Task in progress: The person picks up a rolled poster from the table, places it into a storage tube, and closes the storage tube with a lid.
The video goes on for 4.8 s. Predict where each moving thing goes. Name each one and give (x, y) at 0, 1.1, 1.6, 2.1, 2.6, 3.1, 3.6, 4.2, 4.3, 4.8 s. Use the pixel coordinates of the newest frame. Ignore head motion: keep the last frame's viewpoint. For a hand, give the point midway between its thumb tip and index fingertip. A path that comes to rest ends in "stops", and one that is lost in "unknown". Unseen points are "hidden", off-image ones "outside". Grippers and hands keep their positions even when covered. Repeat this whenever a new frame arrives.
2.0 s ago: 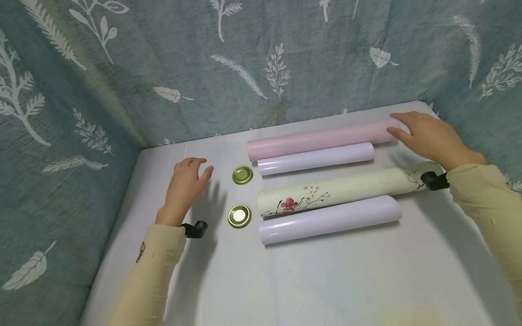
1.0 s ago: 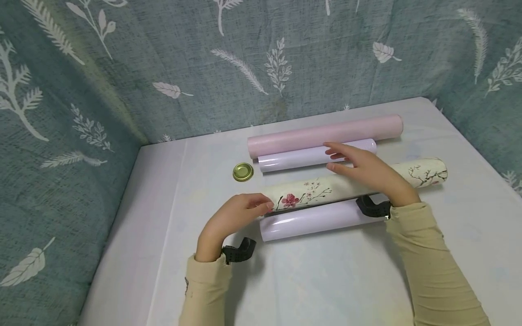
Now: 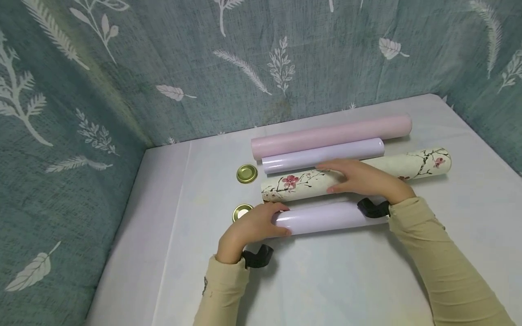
pale lavender rolled poster: (335, 216) (291, 205) (267, 210) (251, 208) (256, 213) (259, 212) (252, 209) (246, 205) (245, 206) (239, 201)
cream floral storage tube: (356, 176) (357, 174) (356, 174) (359, 174) (362, 174) (362, 174) (362, 174) (363, 172) (363, 172) (368, 170)
left hand: (283, 222) (235, 191) (214, 179) (198, 179) (206, 182) (207, 182) (210, 182) (207, 182) (205, 182) (199, 179)

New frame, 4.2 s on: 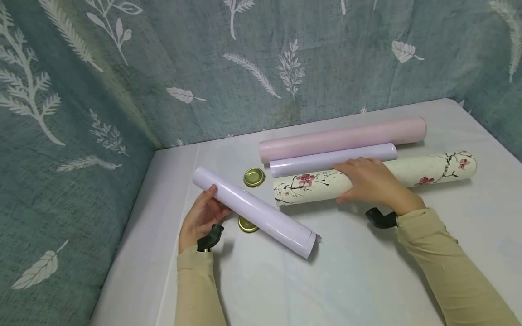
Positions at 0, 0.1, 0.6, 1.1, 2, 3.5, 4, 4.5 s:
pale lavender rolled poster: (253, 209) (251, 209) (246, 204) (235, 197) (225, 184) (220, 188) (225, 189) (229, 190)
cream floral storage tube: (375, 177) (375, 178) (380, 176) (386, 173) (388, 171) (382, 186) stops
left hand: (214, 185) (212, 184) (206, 181) (192, 180) (181, 182) (184, 180) (190, 180) (191, 183)
right hand: (327, 185) (326, 185) (331, 183) (335, 180) (339, 178) (325, 189) stops

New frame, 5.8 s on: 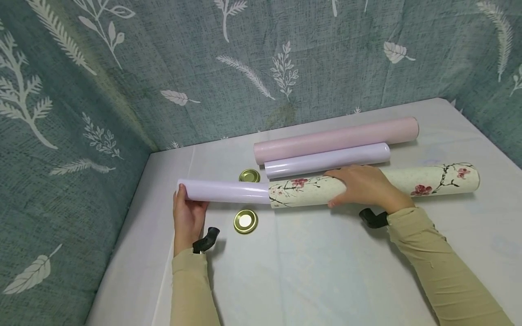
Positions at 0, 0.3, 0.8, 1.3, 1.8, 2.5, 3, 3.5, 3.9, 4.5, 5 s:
pale lavender rolled poster: (233, 192) (235, 192) (241, 195) (243, 195) (244, 196) (245, 196) (246, 196) (247, 198) (248, 197) stops
left hand: (178, 183) (180, 182) (190, 183) (194, 183) (203, 186) (206, 185) (213, 184) (222, 189) (224, 197) (229, 198) (231, 199)

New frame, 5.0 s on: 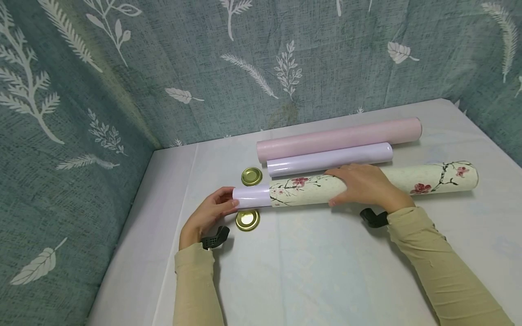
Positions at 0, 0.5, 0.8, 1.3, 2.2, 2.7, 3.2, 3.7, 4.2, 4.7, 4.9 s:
pale lavender rolled poster: (254, 197) (255, 197) (257, 197) (258, 195) (260, 196) (262, 197) (264, 196) (265, 194) stops
left hand: (233, 197) (235, 195) (237, 195) (240, 194) (246, 194) (248, 194) (253, 193) (258, 192) (261, 190) stops

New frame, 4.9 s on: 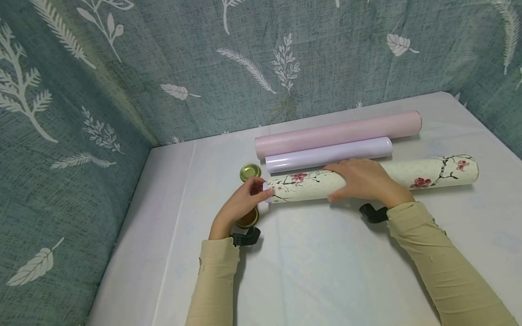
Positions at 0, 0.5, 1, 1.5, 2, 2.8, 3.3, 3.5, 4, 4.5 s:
gold metal lid: (248, 216) (248, 216) (248, 216) (248, 216) (248, 216) (248, 217) (249, 212) (249, 209) (252, 205) (252, 202)
left hand: (263, 187) (264, 185) (265, 186) (265, 187) (263, 188) (243, 205) (242, 202) (242, 199) (252, 201) (252, 201)

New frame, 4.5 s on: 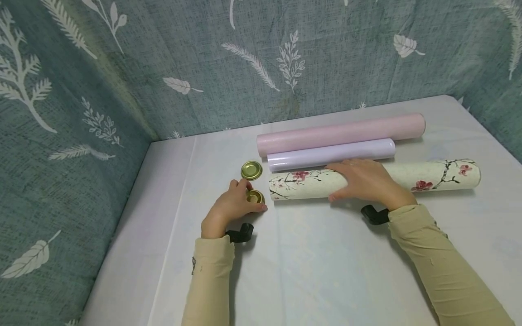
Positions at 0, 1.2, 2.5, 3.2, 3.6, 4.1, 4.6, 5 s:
gold metal lid: (254, 200) (250, 196) (247, 195) (250, 192) (253, 192) (257, 191) (262, 193) (263, 193)
left hand: (252, 199) (248, 197) (244, 192) (247, 192) (250, 190) (254, 184) (261, 186) (262, 184)

